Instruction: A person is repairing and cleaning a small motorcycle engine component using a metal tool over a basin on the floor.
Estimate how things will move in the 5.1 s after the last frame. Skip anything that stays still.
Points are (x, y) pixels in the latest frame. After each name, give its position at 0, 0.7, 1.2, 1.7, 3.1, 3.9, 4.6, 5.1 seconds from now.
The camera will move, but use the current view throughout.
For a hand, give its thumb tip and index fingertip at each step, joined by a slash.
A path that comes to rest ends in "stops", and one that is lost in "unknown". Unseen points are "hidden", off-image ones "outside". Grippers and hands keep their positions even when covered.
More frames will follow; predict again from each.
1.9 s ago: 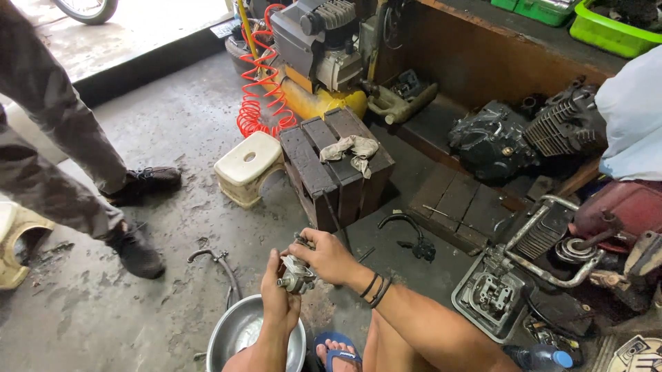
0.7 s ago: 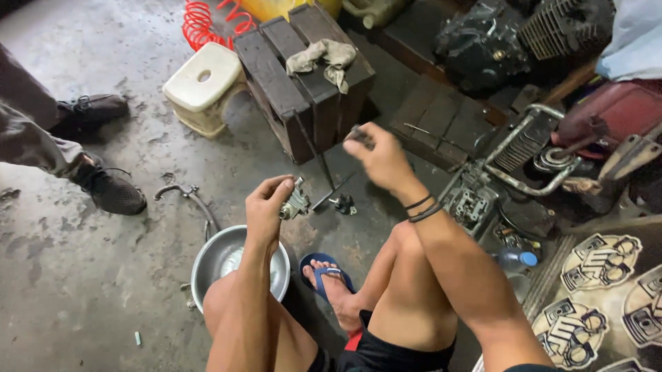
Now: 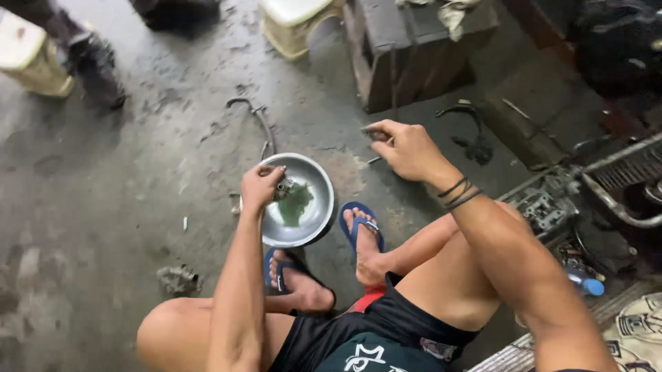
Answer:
silver carburetor body: (280, 188) (285, 213) (279, 213) (275, 207) stops
black engine valve with metal bracket: (402, 165) (402, 165) (402, 165) (402, 165) (382, 150) (327, 144) (300, 151) (292, 153)
left hand: (284, 169)/(276, 170) (287, 209)/(279, 208) (277, 213)/(272, 208) (315, 178)/(313, 182) (368, 166)/(355, 164) (307, 136)/(317, 122) (289, 148)/(292, 135) (272, 140)/(288, 138)
right hand: (374, 144)/(368, 130) (307, 206)/(310, 207) (304, 205)/(305, 210) (327, 159)/(328, 159) (374, 162)/(391, 147) (366, 136)/(376, 112) (389, 137)/(395, 133) (393, 128)/(395, 125)

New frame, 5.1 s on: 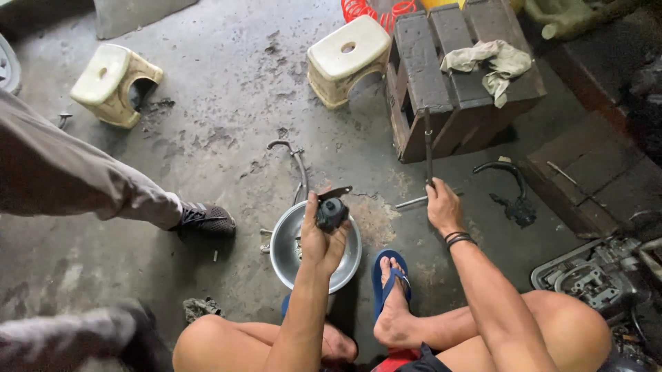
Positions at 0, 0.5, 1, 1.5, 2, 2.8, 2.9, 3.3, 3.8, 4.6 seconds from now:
black engine valve with metal bracket: (331, 211) (252, 224) (173, 261) (120, 286) (132, 285) (142, 287) (141, 288) (139, 290) (141, 294) (128, 300)
long T-handle wrench: (429, 160) (443, 102) (315, 241) (304, 247) (285, 302) (280, 293) (279, 293) (293, 269) (292, 281) (288, 277)
left hand: (313, 196)/(329, 195) (219, 205)/(239, 198) (125, 246)/(150, 234) (63, 281)/(76, 269) (90, 270)/(103, 278) (101, 272)/(111, 278) (100, 273)/(111, 278) (95, 282)/(94, 270) (103, 287)/(108, 279) (89, 297)/(101, 286)
right hand: (430, 184)/(433, 180) (451, 168)/(440, 173) (458, 335)/(376, 261) (403, 313)/(380, 270) (375, 316)/(348, 302) (377, 305)/(351, 294) (378, 305)/(352, 294) (388, 264)/(361, 268) (380, 284)/(355, 280) (375, 279)/(352, 286)

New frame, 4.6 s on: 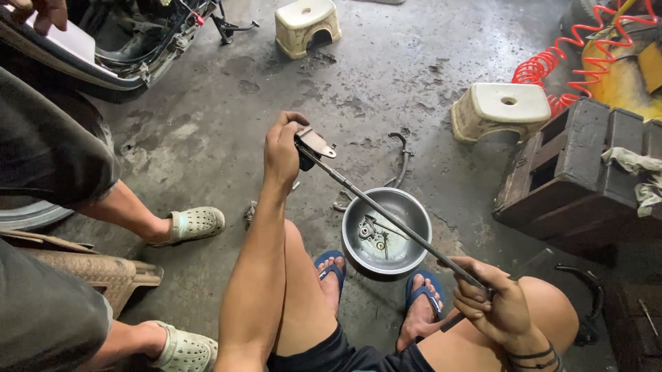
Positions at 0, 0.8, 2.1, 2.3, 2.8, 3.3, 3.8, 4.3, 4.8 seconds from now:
black engine valve with metal bracket: (308, 149) (309, 150) (312, 153) (314, 156) (311, 166) stops
long T-handle wrench: (396, 221) (396, 215) (395, 196) (396, 194) (396, 218) (389, 240) (399, 231) stops
left hand: (296, 127)/(306, 125) (296, 124)/(310, 142) (304, 134)/(310, 137) (307, 135)/(312, 139) (311, 144)/(316, 152) (308, 139)/(317, 156) (300, 138)/(314, 147) stops
right hand: (473, 267)/(445, 261) (475, 245)/(462, 256) (467, 210)/(475, 231) (474, 211)/(481, 229) (468, 264)/(463, 278) outside/(421, 268) (575, 263)/(433, 234) (558, 286)/(436, 256) (577, 297)/(445, 265)

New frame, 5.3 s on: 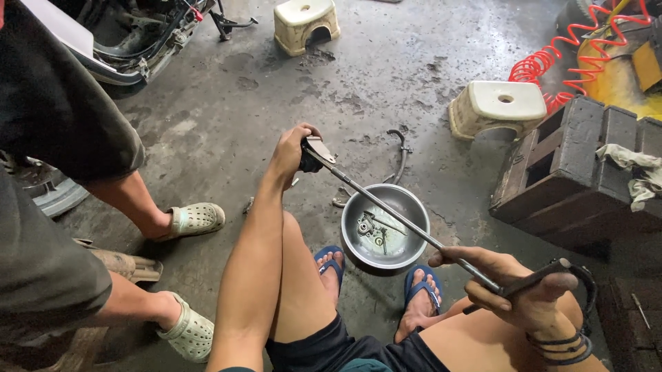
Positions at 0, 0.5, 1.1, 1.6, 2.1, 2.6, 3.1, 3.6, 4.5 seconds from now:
black engine valve with metal bracket: (312, 156) (315, 159) (323, 159) (322, 154) (331, 151) (337, 150) (344, 150) (349, 153) (355, 151)
long T-handle wrench: (403, 221) (397, 232) (404, 226) (401, 184) (408, 174) (414, 175) (427, 178) (426, 182) (433, 168)
left hand: (308, 132)/(320, 140) (310, 133)/(323, 145) (316, 135)/(327, 146) (312, 130)/(319, 140) (319, 127)/(324, 136) (327, 127)/(334, 137) (339, 130)/(351, 127) (343, 131)/(356, 130) (347, 128)/(358, 127)
right hand: (571, 275)/(444, 250) outside/(413, 282) (445, 257)/(426, 244) (434, 204)/(435, 195) (427, 189)/(434, 183) (422, 181)/(429, 181) (428, 180)/(430, 179) (424, 187)/(435, 182) (431, 173)/(440, 167)

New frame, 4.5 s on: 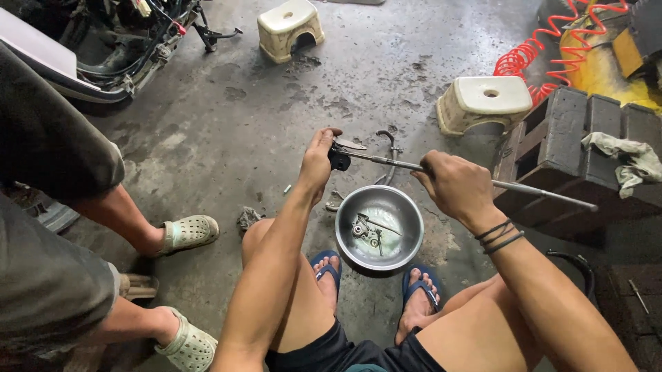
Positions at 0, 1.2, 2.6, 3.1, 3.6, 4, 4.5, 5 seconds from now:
black engine valve with metal bracket: (340, 156) (348, 157) (350, 164) (355, 165) (355, 158) (351, 159) (357, 160) (360, 162)
long T-handle wrench: (419, 168) (428, 168) (441, 190) (434, 186) (440, 168) (438, 167) (441, 174) (441, 184)
left hand: (331, 134)/(343, 132) (337, 136)/(349, 132) (342, 139)/(356, 141) (352, 141)/(365, 143) (346, 136)/(357, 134) (340, 137)/(352, 136) (347, 137)/(357, 136) (351, 139)/(361, 139)
right hand: (417, 173)/(426, 167) (411, 164)/(433, 175) (409, 176)/(429, 190) (405, 177)/(422, 190) (405, 168)/(415, 165) (399, 166)/(405, 162) (397, 171)/(406, 165) (393, 176)/(404, 172)

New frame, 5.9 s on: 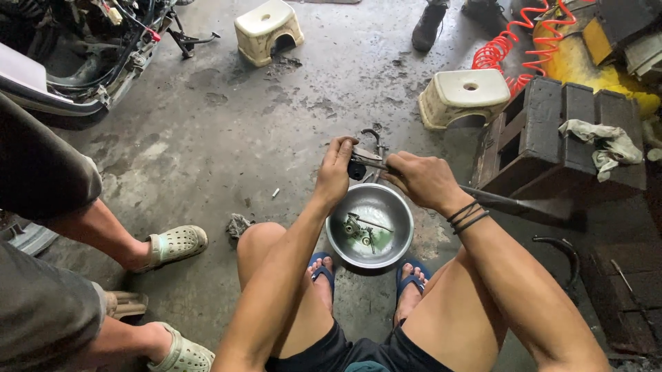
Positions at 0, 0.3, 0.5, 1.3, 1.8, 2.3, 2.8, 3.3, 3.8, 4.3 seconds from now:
black engine valve with metal bracket: (358, 165) (358, 166) (357, 166) (362, 169) (367, 157) (366, 159) (372, 156) (349, 150) (336, 146) (334, 146)
long T-handle wrench: (434, 181) (441, 183) (435, 185) (438, 188) (417, 185) (415, 188) (412, 191) (427, 188) (431, 199) (462, 179)
left hand: (350, 144)/(361, 143) (352, 146)/(362, 144) (351, 145)/(361, 144) (358, 149)/(365, 148) (361, 150)/(358, 125) (374, 164)/(371, 139) (379, 164)/(376, 139) (341, 149)/(334, 130) (326, 149)/(320, 129) (324, 148)/(320, 129)
right hand: (383, 175)/(393, 170) (385, 168)/(398, 175) (381, 174)/(389, 173) (389, 160)/(401, 172) (379, 164)/(382, 157) (380, 159)/(380, 151) (388, 157)/(387, 151) (398, 160)/(396, 154) (400, 172)/(397, 166) (447, 123)/(438, 140)

